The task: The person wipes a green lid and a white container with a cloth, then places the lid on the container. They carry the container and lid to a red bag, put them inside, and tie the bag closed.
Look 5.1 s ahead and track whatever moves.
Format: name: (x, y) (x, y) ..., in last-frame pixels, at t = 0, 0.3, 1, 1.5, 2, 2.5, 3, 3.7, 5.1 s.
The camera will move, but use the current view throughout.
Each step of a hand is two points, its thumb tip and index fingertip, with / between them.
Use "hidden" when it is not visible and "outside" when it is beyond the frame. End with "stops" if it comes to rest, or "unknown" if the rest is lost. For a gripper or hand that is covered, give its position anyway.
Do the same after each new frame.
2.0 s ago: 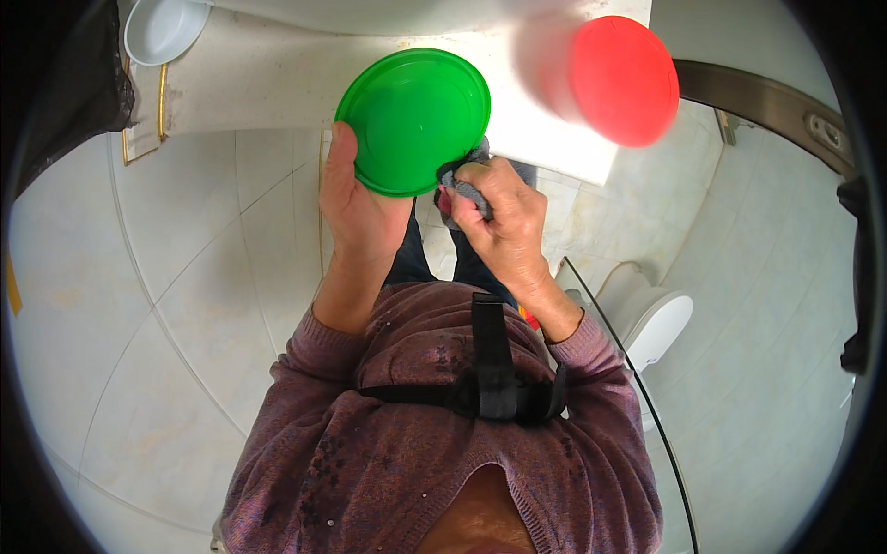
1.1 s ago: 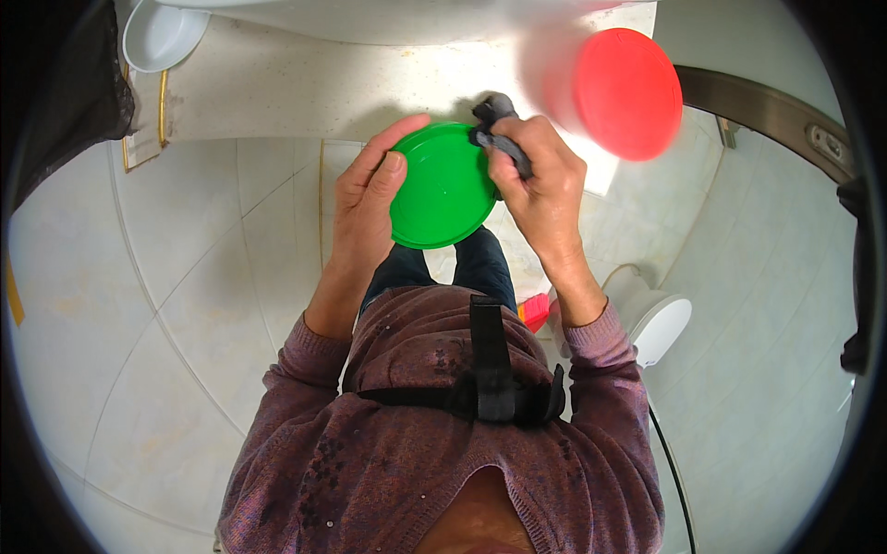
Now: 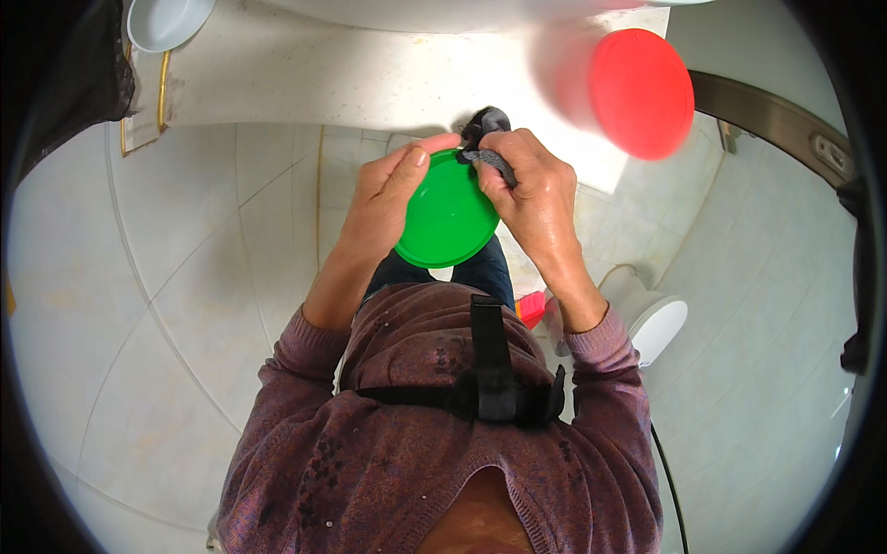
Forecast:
green round plastic lid: (443, 208) (437, 196) (463, 250) (488, 238) (478, 225) (501, 203) (494, 209) (521, 178) (572, 179)
gray and pink cloth: (486, 144) (502, 190) (496, 204) (513, 209) (513, 212) (492, 247) (543, 211) (491, 235) (475, 248)
left hand: (421, 144)/(453, 142) (390, 143)/(428, 130) (456, 199)/(455, 199) (482, 203)/(472, 205) (457, 187)/(451, 192) (442, 156)/(451, 166) (506, 147)/(497, 170) (466, 118)/(481, 132) (477, 127)/(484, 138)
right hand: (490, 163)/(490, 144) (495, 180)/(499, 163) (501, 216)/(492, 196) (521, 220)/(508, 201) (512, 211)/(502, 192) (514, 208)/(503, 190) (539, 191)/(528, 181) (529, 194)/(521, 171) (490, 226)/(483, 197)

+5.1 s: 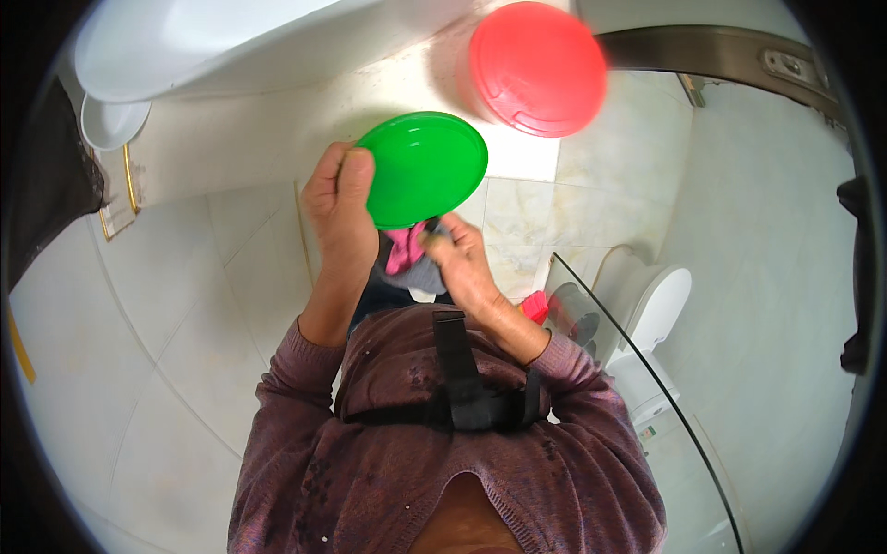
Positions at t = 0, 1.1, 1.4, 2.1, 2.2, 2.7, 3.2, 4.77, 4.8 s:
green round plastic lid: (419, 169) (566, 74) (559, 72) (643, 71) stops
gray and pink cloth: (412, 258) (527, 189) (527, 189) (485, 248) (472, 245) (477, 250) (483, 246) (519, 256) (514, 257)
white plastic bowl with green label: (115, 120) (115, 120) (115, 120) (115, 120) (115, 120) (113, 82) (106, 104) (483, 208) (475, 212)
left hand: (362, 146)/(376, 154) (490, 53)/(480, 28) (484, 53)/(474, 24) (374, 139)/(377, 113) (285, 132)/(289, 114) (134, 111)/(99, 133) (109, 146)/(79, 150) (485, 273)/(412, 154) (487, 283)/(407, 155)
right hand: (422, 233)/(409, 207) (549, 152)/(535, 147) (547, 152)/(532, 149) (502, 234)/(496, 220) (486, 229)/(479, 216) (484, 227)/(480, 218) (489, 221)/(484, 210) (513, 233)/(504, 195) (506, 235)/(495, 196)

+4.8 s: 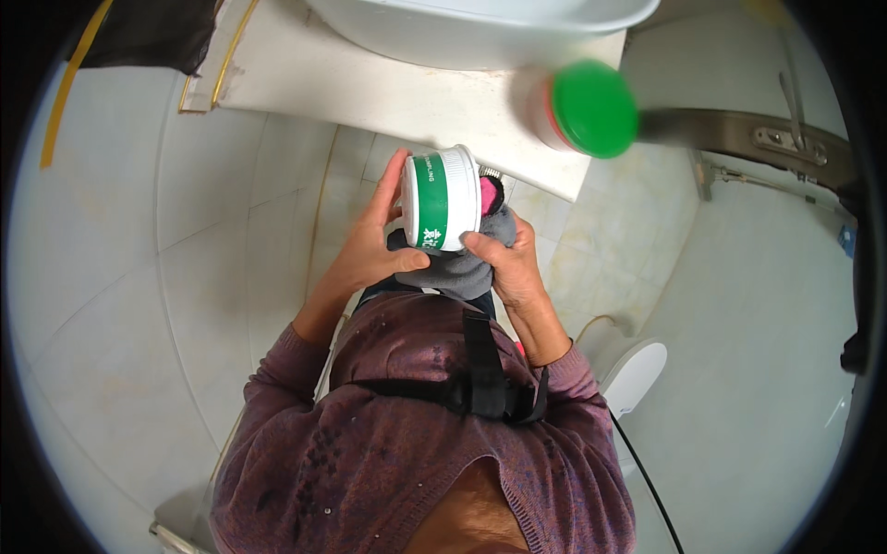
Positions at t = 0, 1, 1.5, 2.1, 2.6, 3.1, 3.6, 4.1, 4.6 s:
gray and pink cloth: (468, 260) (427, 285) (467, 271) hidden hidden (451, 266) (541, 196) (465, 226) (501, 222)
white plastic bowl with green label: (442, 199) (428, 216) (464, 204) (452, 209) (452, 210) (443, 219) (436, 216) (446, 218) (457, 235)
left hand: (436, 261)/(403, 149) (424, 214)/(426, 168) (449, 216)/(434, 157) (446, 220)/(451, 176) (439, 200)/(440, 174) (414, 197)/(450, 185) (376, 183)/(425, 181) (416, 191)/(450, 186) (418, 195)/(452, 205)
right hand: (465, 236)/(464, 204) (440, 212)/(427, 199) (442, 228)/(441, 205) (428, 242)/(423, 227) (429, 222)/(435, 205) (459, 234)/(449, 215) (569, 208)/(570, 180) (454, 211)/(458, 194) (451, 269)/(444, 242)

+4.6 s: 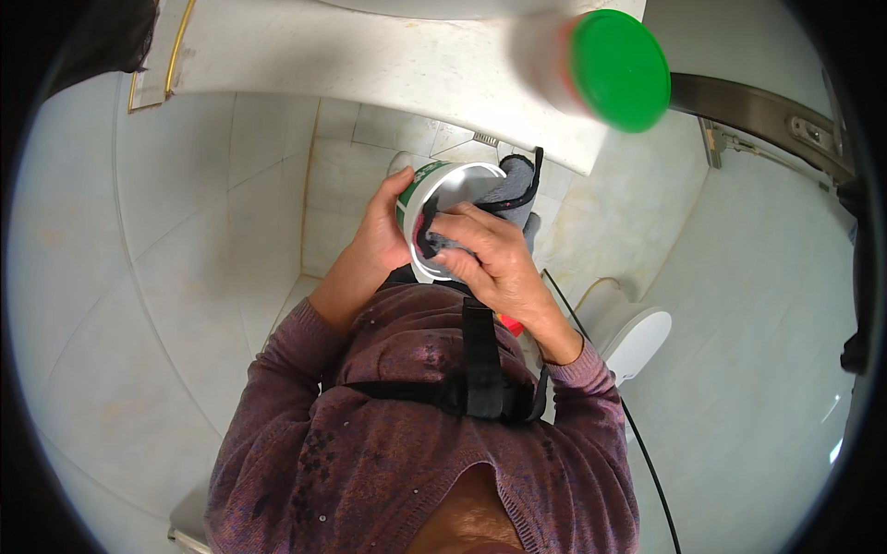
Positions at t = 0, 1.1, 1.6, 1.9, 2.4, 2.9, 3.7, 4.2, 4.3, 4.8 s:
gray and pink cloth: (499, 204) (573, 193) (439, 232) (418, 239) (427, 235) (416, 228) (486, 208) (508, 200) (508, 200) (458, 213)
white plastic bowl with green label: (446, 216) (503, 233) (550, 227) (530, 229) (535, 215) (501, 214) (431, 220) (404, 202) (411, 208) (417, 229)
left hand: (400, 167)/(442, 176) (436, 181)/(465, 178) (396, 211)/(430, 211) (386, 219)/(419, 211) (407, 228)/(431, 225) (433, 229)/(423, 189) (396, 187)/(451, 169) (340, 163)/(415, 145) (350, 168)/(425, 151) (393, 195)/(438, 183)
right hand: (439, 260)/(430, 229) (514, 205)/(521, 191) (527, 205)/(529, 189) (515, 201)/(514, 185) (529, 207)/(527, 190) (523, 197)/(524, 187) (470, 213)/(471, 193) (520, 203)/(524, 194) (535, 201)/(535, 185) (467, 232)/(470, 197)

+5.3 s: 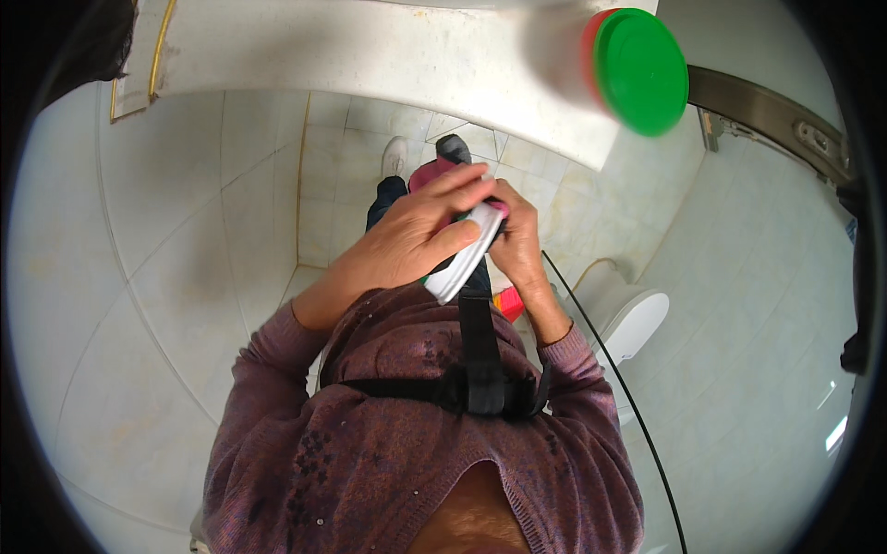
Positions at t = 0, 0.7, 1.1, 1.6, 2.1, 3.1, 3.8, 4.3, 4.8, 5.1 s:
gray and pink cloth: (438, 166) (446, 199) (480, 203) (489, 224) (453, 199) (466, 195) (498, 231) (510, 233) (488, 227) (515, 233)
white plastic bowl with green label: (460, 253) (483, 236) (511, 240) (520, 250) (552, 230) (510, 250) (514, 254) (545, 236) (545, 207) (542, 199)
left hand: (478, 232)/(489, 176) (442, 202)/(464, 169) (509, 169)/(537, 161) (526, 201)/(549, 154) (411, 169)/(431, 164) (493, 187)/(500, 164) (512, 207)/(516, 184) (525, 217)/(521, 172) (484, 206)/(492, 193) (517, 228)/(517, 176)
right hand: (477, 216)/(475, 197) (484, 201)/(491, 189) (502, 200)/(487, 186) (508, 217)/(494, 184) (535, 199)/(525, 172) (497, 229)/(494, 206) (492, 218)/(492, 204) (527, 215)/(511, 194) (530, 194)/(522, 185) (516, 208)/(513, 197)

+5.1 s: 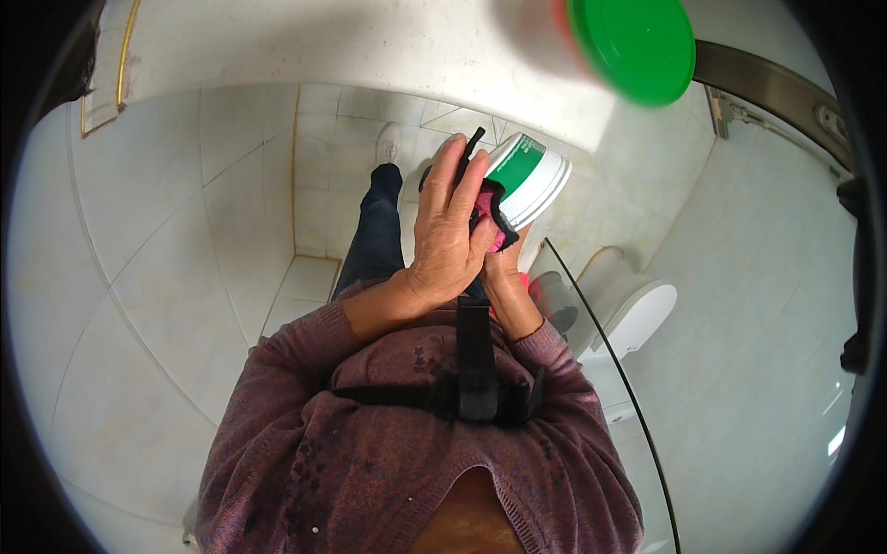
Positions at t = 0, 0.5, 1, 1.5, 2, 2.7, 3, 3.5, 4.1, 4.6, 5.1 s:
gray and pink cloth: (489, 219) (469, 220) (467, 234) (462, 220) (448, 206) (436, 203) (447, 163) (464, 223) (439, 160) (438, 151) (423, 176)
white plastic bowl with green label: (524, 180) (479, 181) (476, 176) (452, 184) (449, 172) (435, 173) (410, 171) (385, 161) (389, 182) (388, 176) (376, 186)
left hand: (488, 213)/(482, 153) (423, 144)/(435, 152) (454, 235)/(398, 150) (415, 215)/(433, 143) (422, 203)/(417, 128) (398, 202)/(399, 128) (370, 195)/(377, 118) (353, 186)/(346, 130) (389, 181)/(365, 136) (393, 183)/(362, 131) (374, 193)/(359, 136)
right hand: (494, 191)/(492, 178) (485, 204)/(488, 195) (475, 194)/(475, 186) (456, 181)/(469, 166) (439, 179)/(437, 171) (439, 166)/(445, 158) (452, 147)/(471, 149) (499, 202)/(525, 171) (391, 195)/(384, 182) (395, 186)/(401, 171) (398, 220)/(395, 205)

